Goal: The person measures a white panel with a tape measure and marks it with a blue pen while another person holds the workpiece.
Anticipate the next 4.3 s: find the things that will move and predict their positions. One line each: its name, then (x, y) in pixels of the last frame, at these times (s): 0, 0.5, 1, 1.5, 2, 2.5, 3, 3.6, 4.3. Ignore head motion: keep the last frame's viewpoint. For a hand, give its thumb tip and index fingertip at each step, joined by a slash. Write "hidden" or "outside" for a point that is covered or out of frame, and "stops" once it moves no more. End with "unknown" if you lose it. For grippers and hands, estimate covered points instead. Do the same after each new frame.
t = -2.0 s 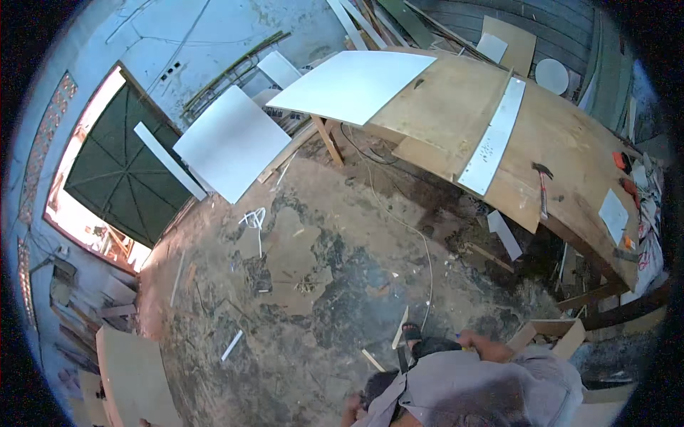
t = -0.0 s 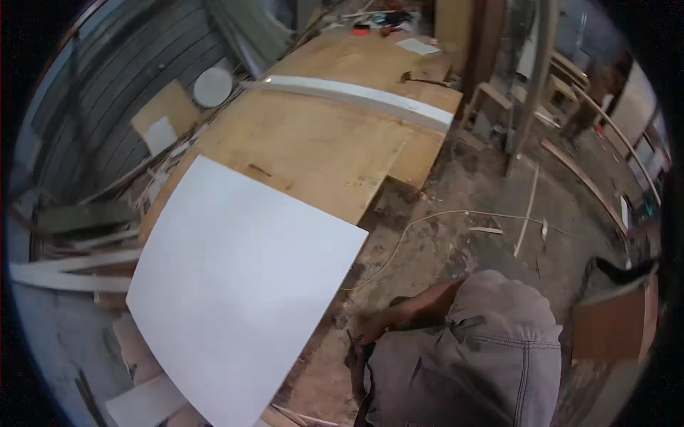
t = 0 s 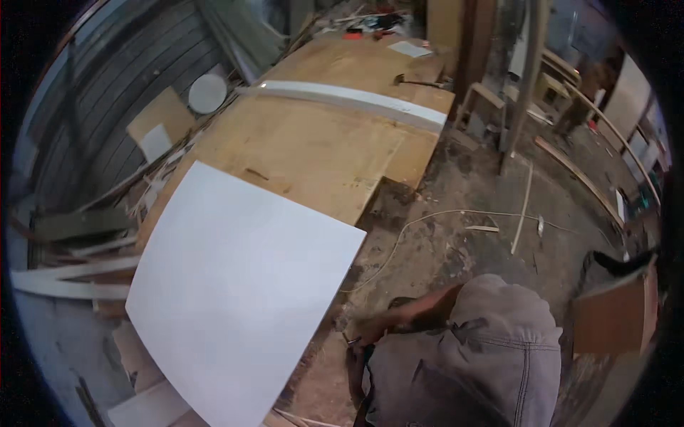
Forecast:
blue and yellow tape measure: hidden (353, 379) (320, 386) (288, 372) (283, 368) (271, 396) (273, 394) (272, 393) (264, 349)
blue pen: hidden (357, 353) (363, 283) (294, 290) (300, 303) (294, 361) (294, 357) (304, 367) (375, 361)
thin black pencil: (346, 338) (323, 342) (301, 345) (279, 347) (275, 342) (261, 374) (263, 370) (262, 371) hidden
left hand: (359, 349)/(356, 341) (362, 366)/(359, 350) (320, 372)/(326, 372) (281, 357)/(288, 359) (278, 354)/(286, 354) (263, 382)/(273, 385) (266, 380)/(275, 384) (265, 381)/(274, 384) (260, 334)/(268, 338)
right hand: (358, 348)/(360, 346) (350, 367)/(355, 364) (351, 290)/(364, 294) (291, 296)/(296, 288) (294, 310)/(301, 301) (289, 367)/(294, 358) (290, 363)/(295, 356) (297, 372)/(303, 366) (364, 360)/(373, 359)

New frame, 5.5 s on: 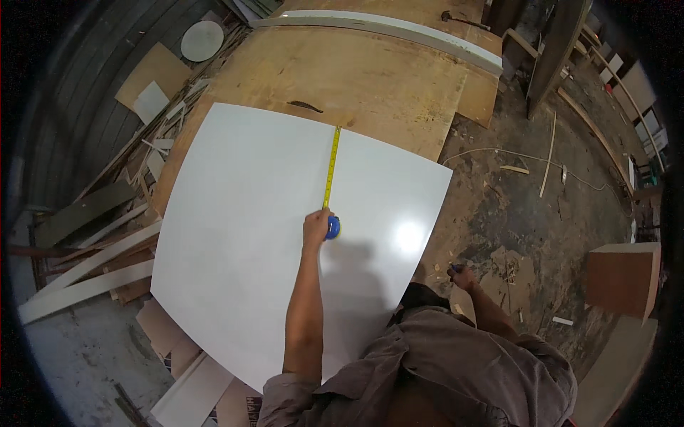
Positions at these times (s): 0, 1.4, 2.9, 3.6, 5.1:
blue and yellow tape measure: (332, 226) (335, 353) (331, 352) (327, 350) (335, 347)
blue pen: (455, 270) (441, 329) (421, 290) (423, 295) (429, 285)
left hand: (327, 207)/(331, 215) (332, 340)/(337, 339) (338, 338)/(340, 340) (333, 336)/(334, 337) (337, 332)/(339, 334)
right hand: (448, 270)/(451, 275) (434, 327)/(437, 326) (415, 293)/(419, 295) (420, 298)/(423, 301) (423, 287)/(425, 288)

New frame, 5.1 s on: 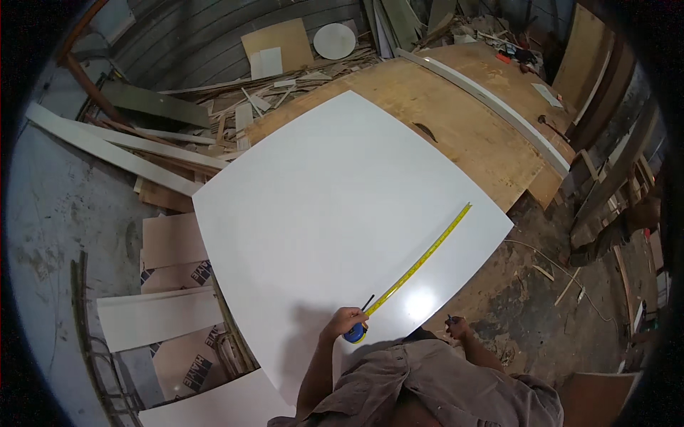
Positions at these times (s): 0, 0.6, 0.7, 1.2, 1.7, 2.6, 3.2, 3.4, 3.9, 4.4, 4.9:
blue and yellow tape measure: (356, 332) (354, 332) (359, 326) (317, 216) (349, 221) (341, 298) (260, 361) (250, 367) (252, 365) (234, 355) (230, 355)
blue pen: (450, 321) (446, 321) (453, 320) (469, 328) (467, 333) (463, 342) (418, 373) (412, 388) (397, 372) (410, 394) (399, 381)
thin black pencil: (368, 303) (363, 303) (363, 294) hidden hidden (353, 270) (266, 339) (255, 347) (259, 346) (242, 326) (241, 330)
left hand: (367, 317)/(366, 321) (362, 316)/(361, 321) (364, 308)/(364, 313) (307, 206)/(313, 209) (335, 209)/(341, 213) (350, 278)/(350, 285) (265, 344)/(267, 349) (254, 351)/(255, 354) (258, 350)/(261, 352) (239, 339)/(244, 341) (238, 341)/(241, 345)
right hand: (445, 321)/(445, 324) (443, 319)/(441, 322) (449, 320)/(447, 322) (463, 322)/(463, 326) (480, 341)/(478, 346) (457, 343)/(459, 345) (414, 366)/(414, 369) (404, 386)/(407, 389) (391, 368)/(393, 368) (405, 389)/(404, 391) (396, 368)/(396, 369)

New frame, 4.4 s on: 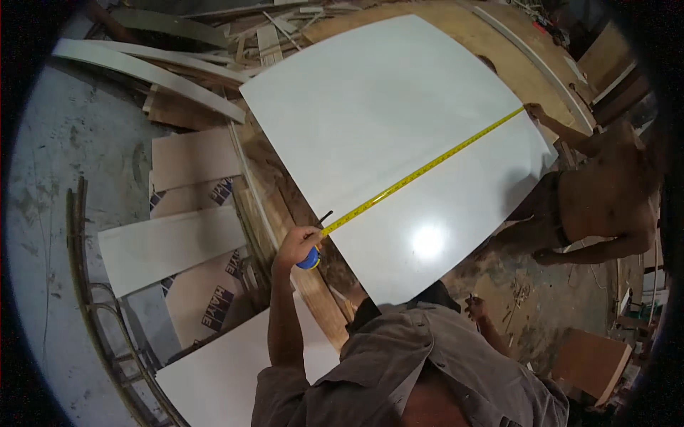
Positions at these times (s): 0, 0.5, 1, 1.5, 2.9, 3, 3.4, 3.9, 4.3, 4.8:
blue and yellow tape measure: (310, 258) (309, 258) (365, 306) (360, 317) (429, 314) (432, 312) (426, 305) (418, 302) (419, 301) (415, 306)
blue pen: (471, 304) (467, 287) (472, 243) (382, 185) (436, 297) (440, 291) (462, 265) (477, 235) (465, 189) (465, 201)
thin black pencil: (324, 218) (326, 220) (385, 271) hidden hidden hidden hidden hidden hidden hidden
left hand: (320, 234)/(323, 238) (323, 236)/(324, 242) (381, 282)/(376, 292) (358, 290)/(363, 299) (419, 298)/(426, 298) (419, 294)/(425, 292) (416, 290)/(423, 287) (406, 289)/(412, 291) stops
right hand: (467, 298)/(464, 301) (465, 271)/(461, 274) (482, 225)/(473, 223) (377, 188)/(375, 194) (432, 304)/(431, 294) (436, 297)/(434, 284) (458, 266)/(449, 269) (480, 235)/(475, 231) (464, 200)/(459, 189) (464, 218)/(463, 208)

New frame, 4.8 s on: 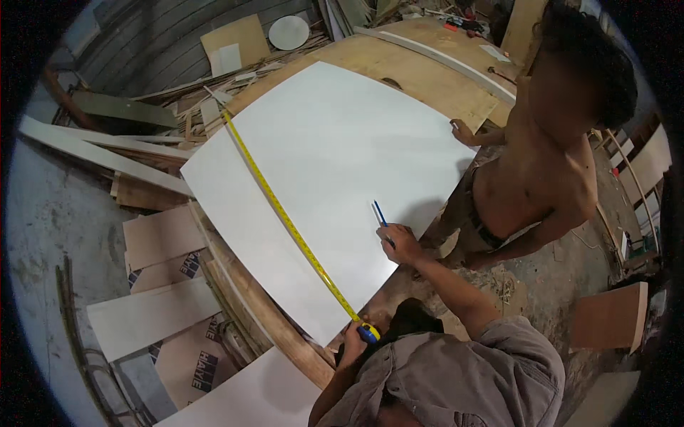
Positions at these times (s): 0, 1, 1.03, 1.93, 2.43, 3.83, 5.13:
blue and yellow tape measure: (369, 334) (367, 341) (366, 340) (361, 346) (366, 338) (357, 343) (348, 337)
blue pen: (383, 223) (344, 162) (344, 161) (449, 213) (295, 176) (470, 238) (417, 213)
left hand: (359, 319)/(363, 316) (353, 332)/(355, 333) (353, 333)/(355, 334) (349, 336)/(356, 333) (354, 335)/(355, 333) (345, 332)/(352, 330) (344, 309)/(350, 309)
right hand: (386, 239)/(382, 230) (344, 170)/(337, 171) (349, 166)/(342, 168) (451, 220)/(445, 218) (297, 183)/(293, 184) (472, 245)/(467, 241) (417, 228)/(413, 218)

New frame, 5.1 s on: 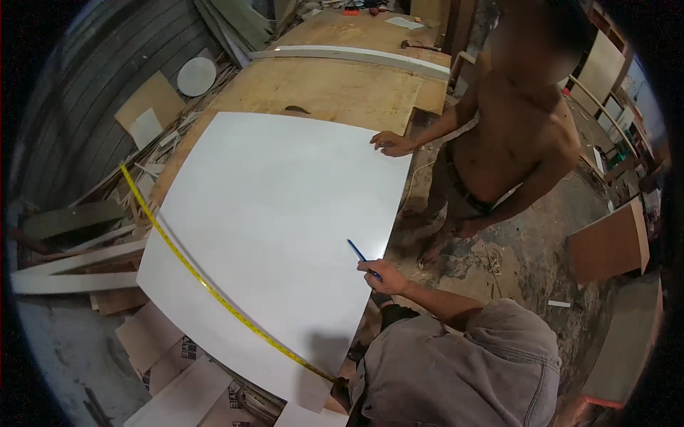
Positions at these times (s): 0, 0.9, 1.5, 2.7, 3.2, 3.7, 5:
blue and yellow tape measure: (342, 389) (339, 418) outside (336, 377) (331, 382) stops
blue pen: (363, 259) (367, 255) (374, 267) (317, 334) (319, 327) (313, 327) (317, 321)
left hand: (329, 366)/(335, 362) (328, 403)/(337, 403) (287, 420)/(293, 418) (323, 362)/(330, 361) (316, 367)/(323, 365) stops
right hand: (368, 277)/(361, 266) (372, 270)/(365, 259) (373, 282)/(368, 267) (325, 353)/(317, 341) (329, 341)/(317, 334) (325, 341)/(314, 334) (335, 333)/(324, 337)

